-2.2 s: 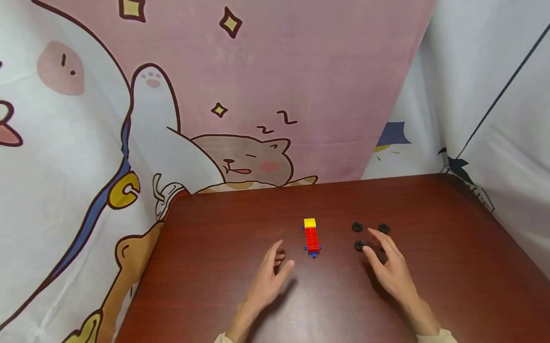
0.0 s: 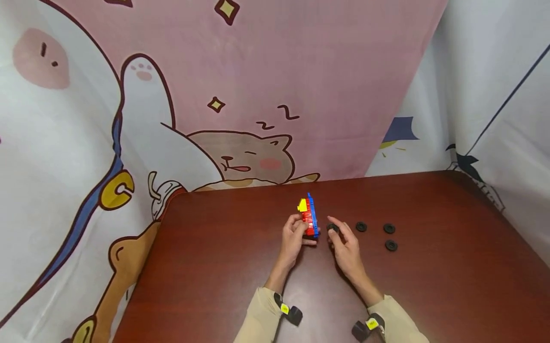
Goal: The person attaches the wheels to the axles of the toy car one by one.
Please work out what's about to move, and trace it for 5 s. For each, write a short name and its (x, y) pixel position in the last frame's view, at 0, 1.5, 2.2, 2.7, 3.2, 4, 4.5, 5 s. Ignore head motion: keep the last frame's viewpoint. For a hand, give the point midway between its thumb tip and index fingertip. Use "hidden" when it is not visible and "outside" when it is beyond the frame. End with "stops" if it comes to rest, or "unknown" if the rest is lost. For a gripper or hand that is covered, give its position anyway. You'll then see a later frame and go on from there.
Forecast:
red, yellow and blue toy car: (309, 216) (309, 216) (310, 217) (311, 218) (310, 222) (317, 235) stops
black toy wheel: (333, 229) (318, 231) (319, 232) (318, 233) (317, 236) (324, 250) stops
black toy wheel: (361, 227) (361, 227) (361, 227) (361, 227) (361, 227) (361, 227) (358, 227) (348, 228)
left hand: (314, 222) (316, 221) (319, 224) (319, 226) (317, 224) (322, 228) stops
right hand: (334, 224) (324, 229) (323, 229) (323, 232) (328, 228) (326, 228) (359, 223) (348, 225)

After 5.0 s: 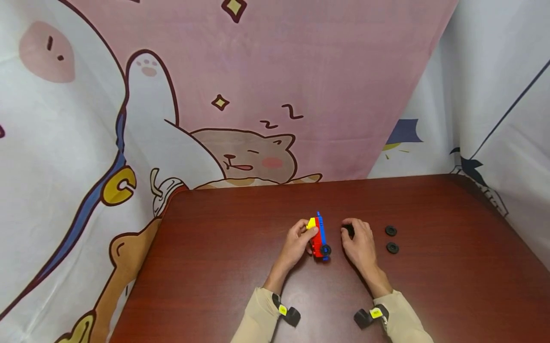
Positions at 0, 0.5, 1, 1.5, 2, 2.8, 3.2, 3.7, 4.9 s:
red, yellow and blue toy car: (319, 237) (319, 238) (319, 238) (321, 241) (318, 244) (312, 249) (312, 249) (313, 250) (310, 234)
black toy wheel: (327, 250) (326, 250) (326, 251) (327, 253) (328, 257) (316, 262) (315, 263) (317, 263) (323, 249)
black toy wheel: (349, 230) (348, 230) (342, 227) (329, 227) (325, 228) (319, 235) (319, 234) (321, 233) (315, 224)
right hand: (349, 226) (351, 229) (346, 226) (333, 228) (329, 230) (327, 227) (323, 229) (324, 228) (316, 244)

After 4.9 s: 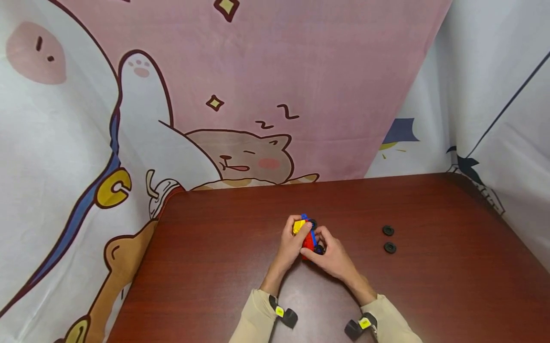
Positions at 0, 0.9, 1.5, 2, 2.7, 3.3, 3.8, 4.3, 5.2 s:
red, yellow and blue toy car: (307, 234) (315, 226) (326, 229) (324, 233) (318, 227) (316, 225) stops
black toy wheel: (312, 225) hidden hidden (322, 218) (311, 213) (308, 210) stops
black toy wheel: (390, 248) (390, 248) (390, 248) (390, 248) (390, 248) (390, 248) (390, 248) (388, 246) (345, 232)
left hand: (315, 223) (318, 231) (325, 234) (325, 235) (321, 231) (319, 229) stops
right hand: (313, 244) (327, 229) (330, 228) (331, 228) (339, 224) (403, 243) (399, 248) (394, 246) (351, 234)

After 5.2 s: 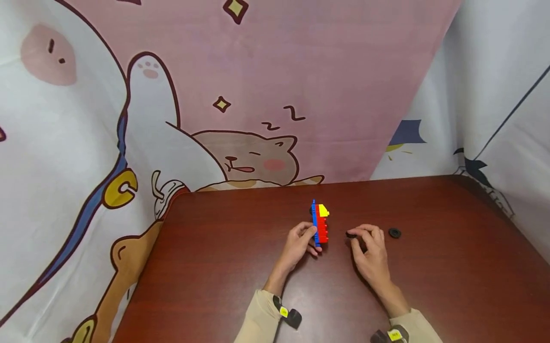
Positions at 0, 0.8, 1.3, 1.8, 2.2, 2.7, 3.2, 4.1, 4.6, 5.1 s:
red, yellow and blue toy car: (321, 225) (321, 223) (323, 224) (323, 224) (324, 224) (324, 224) (323, 224) (334, 238) (328, 246) (326, 245)
black toy wheel: (312, 210) (312, 210) (314, 210) (312, 211) (314, 211) (313, 212) (313, 212) (329, 221) (318, 230) hidden
black toy wheel: (352, 234) (331, 238) (322, 240) (321, 242) (322, 241) (321, 243) (321, 242) (326, 252) (325, 260) (322, 258)
left hand: (325, 229) (325, 228) (327, 230) (327, 230) (329, 233) (329, 231) (328, 230) (332, 238) (329, 232) (327, 229)
right hand: (358, 236) (337, 238) (331, 243) (330, 244) (331, 241) (333, 233) (333, 234) (343, 228) (336, 232) (399, 228)

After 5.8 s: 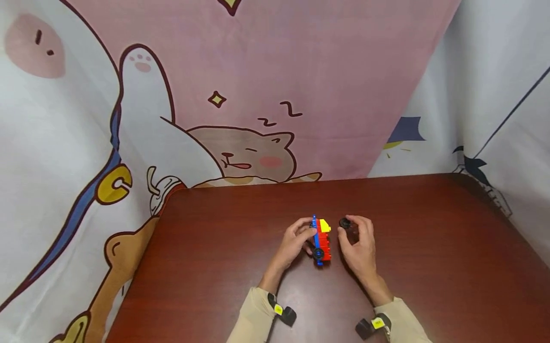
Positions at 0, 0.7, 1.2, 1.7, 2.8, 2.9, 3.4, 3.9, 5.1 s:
red, yellow and blue toy car: (321, 241) (321, 243) (322, 244) (323, 247) (317, 242) (316, 240) (306, 234) (317, 229) (317, 228)
black toy wheel: (318, 253) (318, 256) (317, 258) (317, 260) (311, 254) (309, 251) (298, 247) (306, 239) hidden
black toy wheel: (345, 224) (322, 227) (319, 228) (319, 231) (309, 226) (307, 224) (293, 222) (308, 216) hidden
left hand: (322, 226) (323, 226) (323, 226) (325, 229) (318, 226) (315, 224) (305, 220) (308, 219) (320, 224)
right hand: (350, 224) (328, 230) (324, 232) (328, 229) (336, 226) (337, 227) (323, 234) (327, 231) (326, 227)

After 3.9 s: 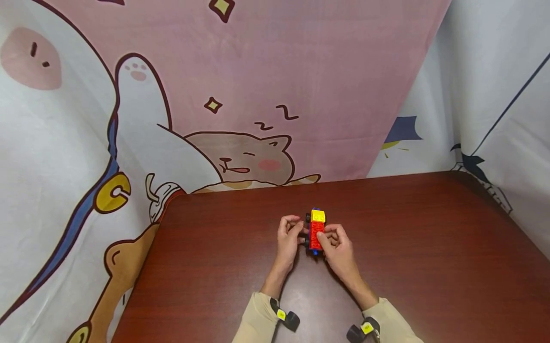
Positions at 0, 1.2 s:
left hand: (308, 222) (320, 226)

